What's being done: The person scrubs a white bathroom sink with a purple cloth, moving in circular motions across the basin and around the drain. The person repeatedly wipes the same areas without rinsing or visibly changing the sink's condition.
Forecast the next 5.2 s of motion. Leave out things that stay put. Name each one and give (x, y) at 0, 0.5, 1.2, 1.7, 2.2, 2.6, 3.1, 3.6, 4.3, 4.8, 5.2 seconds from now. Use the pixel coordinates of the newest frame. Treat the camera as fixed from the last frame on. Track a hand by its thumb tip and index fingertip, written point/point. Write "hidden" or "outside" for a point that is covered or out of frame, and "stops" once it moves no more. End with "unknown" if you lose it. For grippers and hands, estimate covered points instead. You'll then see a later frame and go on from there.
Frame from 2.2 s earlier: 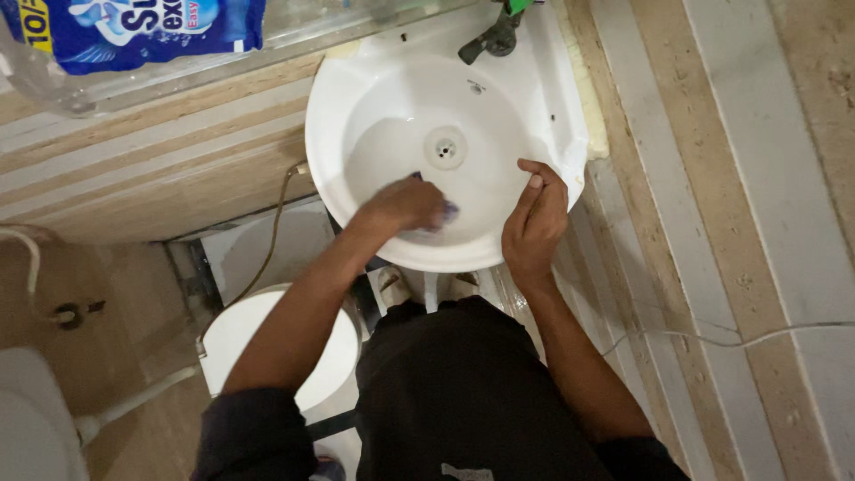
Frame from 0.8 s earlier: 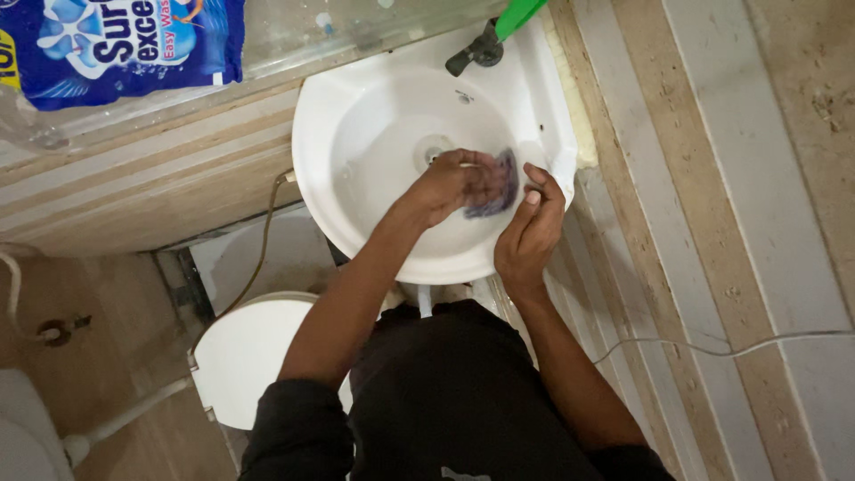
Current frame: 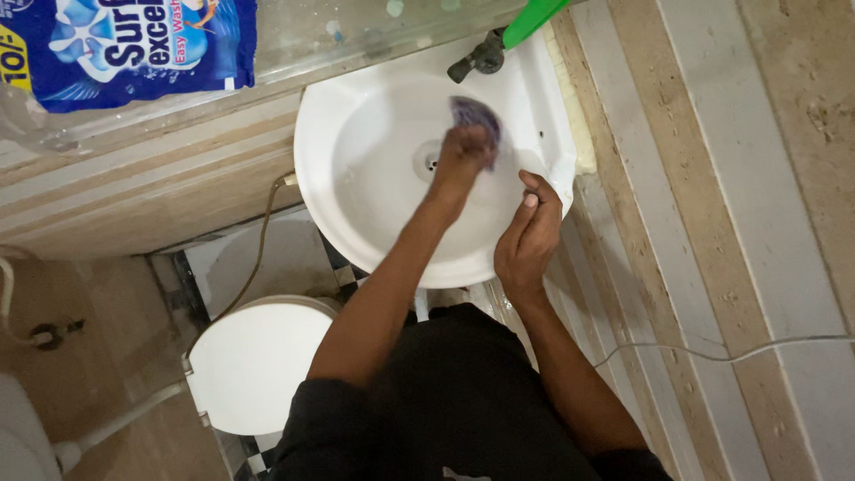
purple scrubbing cloth: (478, 124) (431, 93) (367, 110) (415, 237) (385, 236) (471, 261) (391, 268) (521, 259) (537, 142) (519, 217) (501, 150)
left hand: (486, 158)/(478, 153) (432, 114)/(423, 94) (375, 155)/(373, 114) (406, 247)/(389, 251) (369, 234)/(366, 231) (461, 268)/(461, 249) (381, 282)/(386, 265) (516, 282)/(525, 259) (531, 155)/(532, 122) (507, 240)/(511, 203) (504, 176)/(497, 142)
right hand: (533, 197)/(527, 176) (527, 194)/(519, 177) (521, 196)/(511, 185) (514, 197)/(500, 184) (547, 259)/(530, 241) (540, 267)/(532, 250) (537, 274)/(530, 258) (555, 286)/(558, 270) (561, 257)/(559, 240) (557, 237)/(554, 221) (535, 195)/(524, 173)

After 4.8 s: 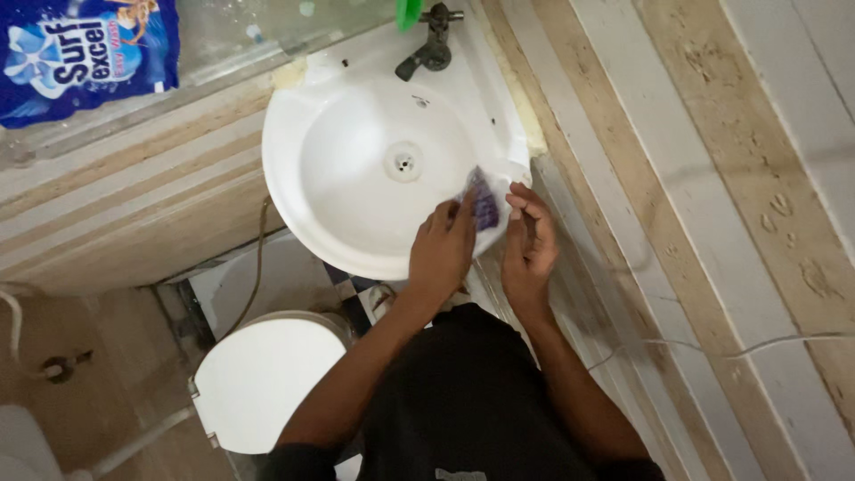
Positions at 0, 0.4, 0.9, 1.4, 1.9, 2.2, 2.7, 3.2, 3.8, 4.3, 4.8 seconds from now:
purple scrubbing cloth: (481, 202) (463, 143) (432, 106) (422, 226) (321, 153) (358, 127) (379, 224) (453, 187) (400, 107) (366, 109) (344, 109)
left hand: (473, 225)/(471, 190) (468, 167)/(459, 136) (454, 114)/(434, 101) (398, 241)/(419, 235) (332, 193)/(327, 167) (353, 164)/(354, 136) (370, 219)/(371, 212) (443, 193)/(459, 179) (385, 118)/(384, 116) (411, 133)/(403, 107) (353, 171)/(359, 127)
right hand: (514, 215)/(509, 200) (487, 177)/(473, 157) (493, 172)/(478, 149) (482, 182)/(466, 157) (460, 197)/(440, 175) (464, 196)/(446, 175) (468, 191)/(452, 170) (473, 191)/(463, 165) (483, 182)/(473, 160) stops

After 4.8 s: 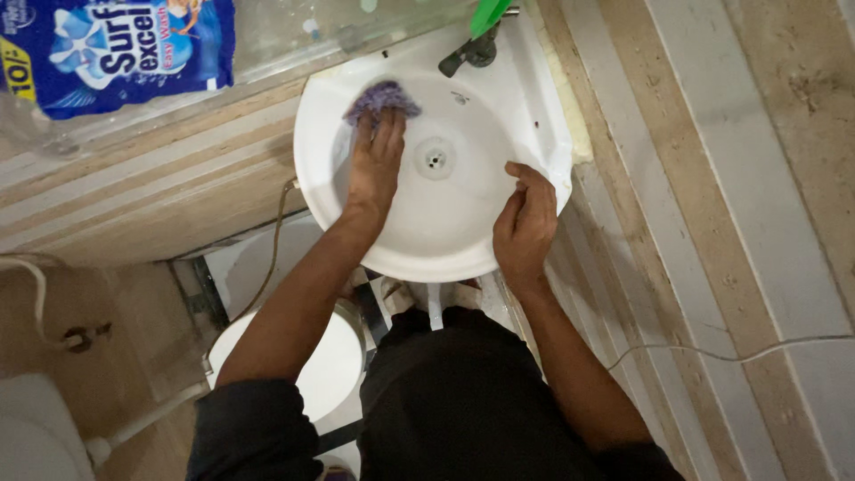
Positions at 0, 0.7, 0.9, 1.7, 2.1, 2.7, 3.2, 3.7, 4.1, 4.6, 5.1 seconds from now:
purple scrubbing cloth: (382, 102) (350, 226) (328, 192) (330, 113) (324, 185) (444, 274) (508, 209) (502, 222) (408, 249) (345, 208) (325, 135)
left hand: (384, 167)/(395, 122) (397, 245)/(383, 234) (382, 228)/(359, 203) (366, 147)/(338, 102) (341, 212)/(335, 181) (430, 287)/(433, 264) (519, 249)/(536, 214) (492, 264)/(528, 242) (414, 267)/(435, 249) (358, 225)/(327, 197) (316, 135)/(303, 112)
right hand: (523, 192)/(514, 167) (515, 193)/(506, 174) (512, 192)/(502, 178) (506, 190)/(495, 180) (509, 192)/(496, 185) (534, 213)/(522, 203) (565, 256)/(567, 236) (591, 269)/(580, 243) (543, 262)/(528, 237) (442, 241)/(433, 231) (416, 237)/(402, 227)

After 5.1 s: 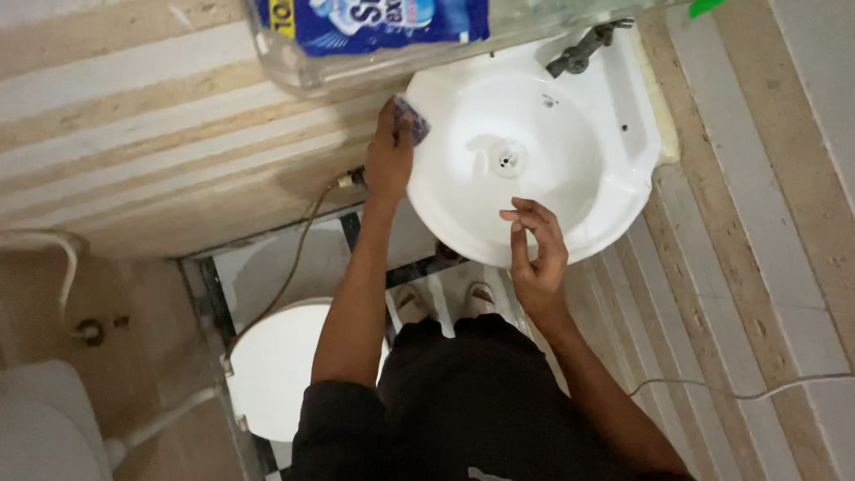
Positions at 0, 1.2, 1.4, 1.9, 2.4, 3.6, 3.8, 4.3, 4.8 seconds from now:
purple scrubbing cloth: (410, 122) (437, 220) (459, 244) (544, 268) (605, 246) (622, 191) (624, 188) (516, 254) (520, 260)
left hand: (405, 120)/(391, 97) (435, 224)/(428, 211) (457, 242)/(444, 230) (551, 263)/(552, 255) (590, 242)/(612, 245) (629, 221)/(617, 176) (620, 216)/(611, 168) (505, 258)/(504, 239) (525, 284)/(527, 253)
right hand: (517, 224)/(505, 213) (512, 236)/(500, 228) (535, 241)/(524, 233) (626, 259)/(635, 240) (657, 285)/(652, 264) (649, 261)/(653, 239) (643, 261)/(654, 240) (615, 266)/(635, 242) (584, 266)/(598, 243)

